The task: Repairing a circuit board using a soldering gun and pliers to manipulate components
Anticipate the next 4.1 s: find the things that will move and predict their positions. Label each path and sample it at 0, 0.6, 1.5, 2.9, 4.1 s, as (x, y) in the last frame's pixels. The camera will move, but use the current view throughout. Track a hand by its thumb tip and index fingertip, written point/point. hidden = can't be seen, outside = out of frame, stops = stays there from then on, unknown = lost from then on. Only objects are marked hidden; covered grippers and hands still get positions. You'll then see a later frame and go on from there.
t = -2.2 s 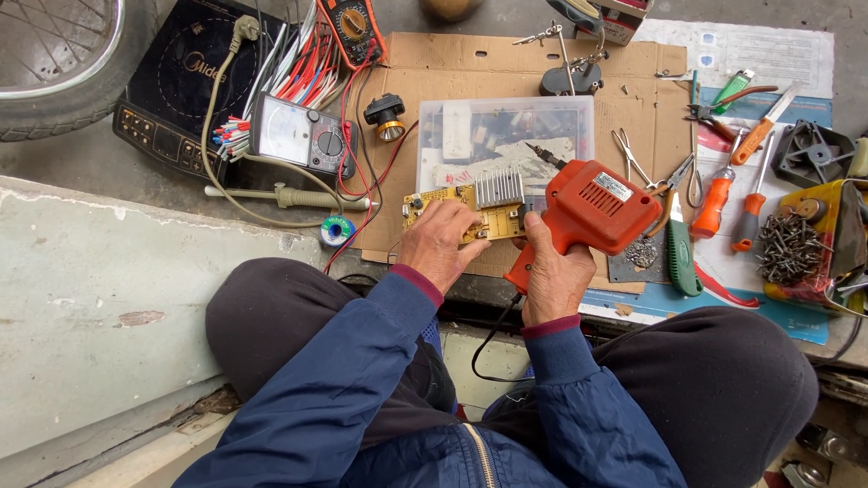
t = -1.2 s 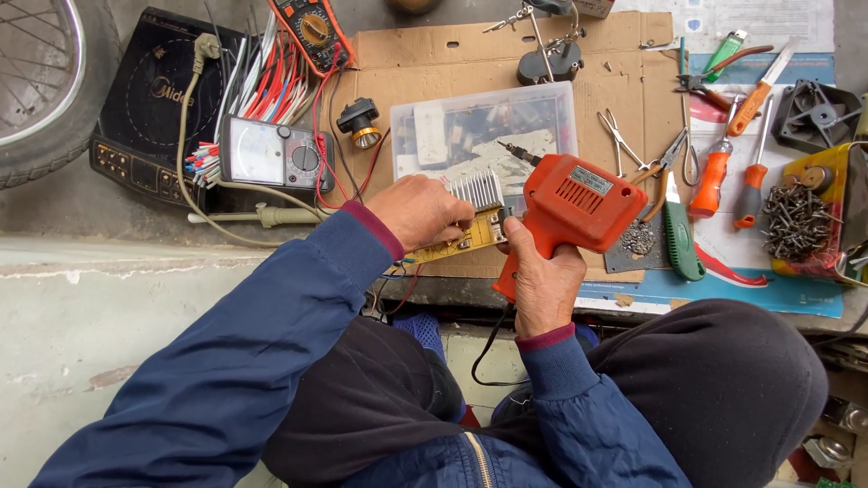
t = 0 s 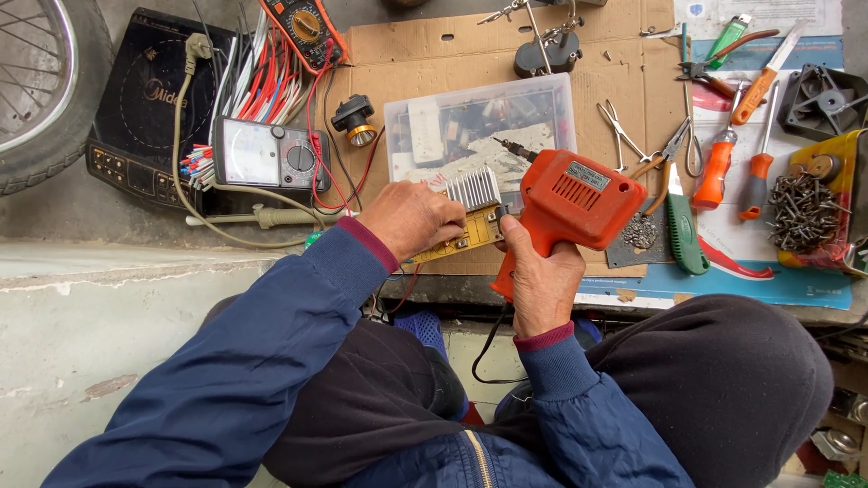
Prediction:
yellow and green circuit board with heatsink: (445, 221) (451, 221) (454, 226) (497, 286) (508, 271)
orange soldering gun: (571, 207) (580, 209) (587, 268) (623, 256) (640, 259)
left hand: (455, 229)/(453, 226) (460, 252)/(463, 218) (439, 215)/(435, 204) (465, 304)/(482, 294) (477, 295)/(484, 282)
right hand: (507, 221)/(533, 220) (516, 220)/(541, 222) (520, 278)/(518, 289) (559, 270)/(571, 262) (554, 265)/(575, 254)

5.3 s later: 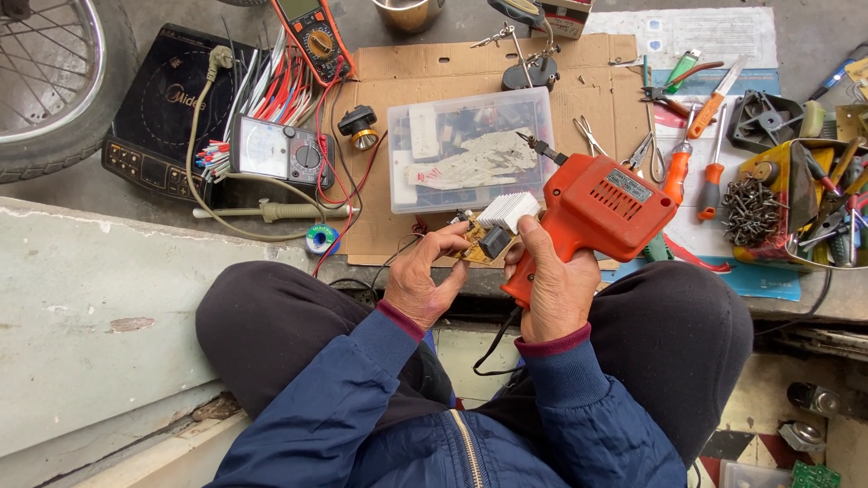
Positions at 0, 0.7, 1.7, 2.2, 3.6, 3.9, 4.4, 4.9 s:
yellow and green circuit board with heatsink: (488, 232) (486, 230) (486, 230) (464, 218) (458, 205) stops
orange soldering gun: (597, 216) (595, 217) (592, 216) (553, 222) (512, 243) stops
left hand: (466, 259)/(467, 245) (467, 257)/(464, 244) (467, 255)/(463, 244) (446, 219)/(437, 216) stops
right hand: (526, 220)/(548, 216) (526, 219)/(547, 218) (526, 217)/(543, 217) (496, 241)/(496, 251) (474, 275)/(486, 262) stops

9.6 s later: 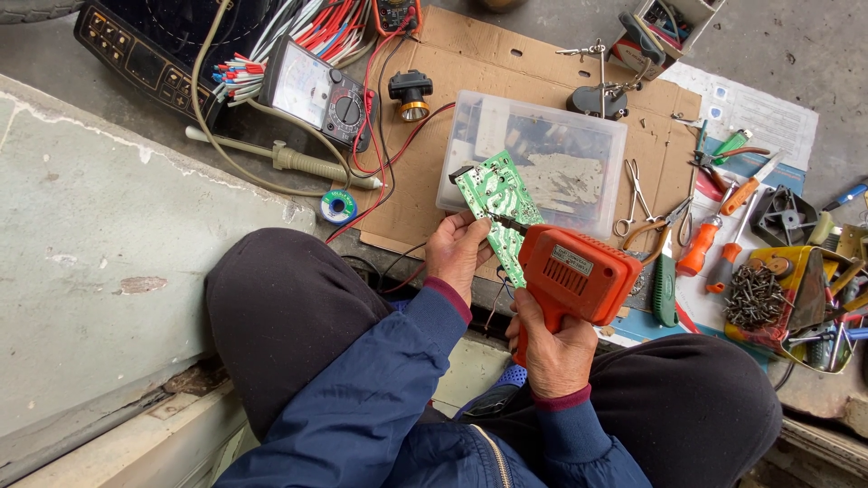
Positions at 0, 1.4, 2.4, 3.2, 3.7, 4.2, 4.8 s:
orange soldering gun: (572, 278) (577, 279) (572, 277) (583, 278) (596, 280) (597, 281) (604, 276)
right hand: (521, 300)/(533, 291) (527, 298)/(535, 292) (523, 298)/(533, 290) (533, 296)/(543, 285) (544, 293)/(551, 282) (549, 292)/(556, 278) (569, 286)/(563, 277)

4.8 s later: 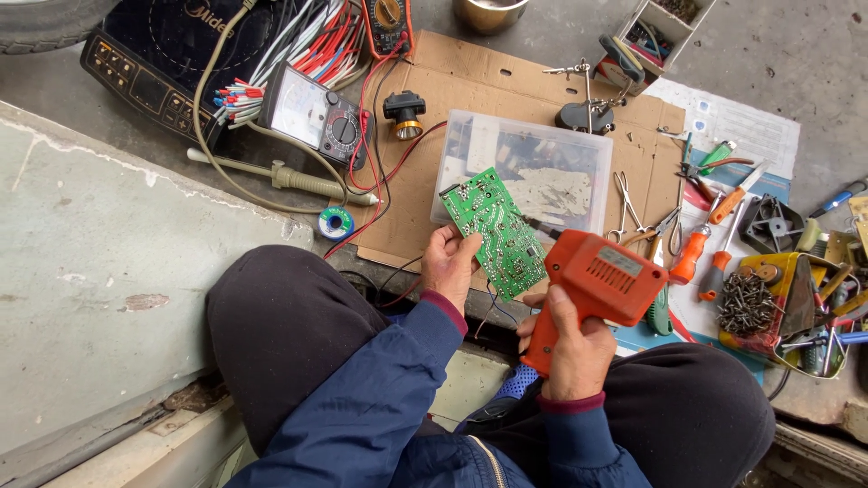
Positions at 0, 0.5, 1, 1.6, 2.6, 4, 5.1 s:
yellow and green circuit board with heatsink: (494, 233) (466, 212) (579, 138) (616, 90) (594, 98) (580, 107) (581, 110)
orange soldering gun: (594, 285) (583, 208) (616, 191) stops
left hand: (476, 241)/(464, 227) (457, 218)/(441, 197) (533, 159)/(570, 148) (615, 213)/(628, 161) (581, 211)/(578, 186) (557, 215)/(533, 202) (557, 219)/(530, 203)
right hand: (561, 294)/(555, 286) (565, 206)/(556, 224) (687, 163)/(627, 165) (685, 151)/(669, 132) (633, 192)/(632, 150) (601, 214)/(602, 166) (604, 205)/(602, 157)

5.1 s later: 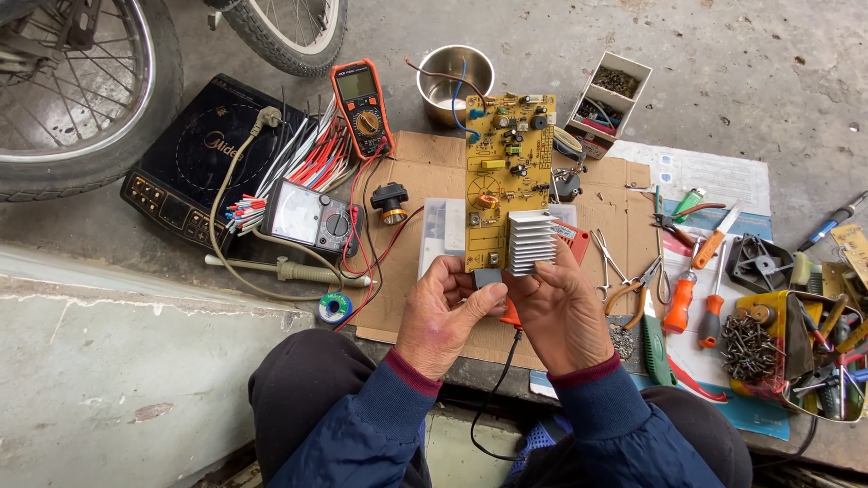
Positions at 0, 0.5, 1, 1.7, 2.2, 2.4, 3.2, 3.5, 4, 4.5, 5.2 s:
yellow and green circuit board with heatsink: (509, 186) (535, 181) (542, 189) (516, 182) (500, 200) (467, 224) (446, 233) (445, 238) (434, 238) (433, 240) (432, 249)
left hand: (502, 286)/(481, 271) (507, 292)/(485, 269) (506, 293)/(484, 268) (500, 290)/(477, 266) (497, 294)/(450, 244) (488, 295)/(476, 260) (397, 260)/(398, 243) (403, 257)/(405, 240) (414, 257)/(406, 244) (413, 258)/(410, 251) (403, 252)/(405, 263)
right hand: (542, 269)/(539, 223) (547, 282)/(547, 220) (547, 286)/(548, 222) (541, 275)/(537, 228) (545, 260)/(536, 229) (523, 256)/(520, 217) (501, 278)/(499, 232) (497, 286)/(497, 235) (488, 297)/(491, 244) stops

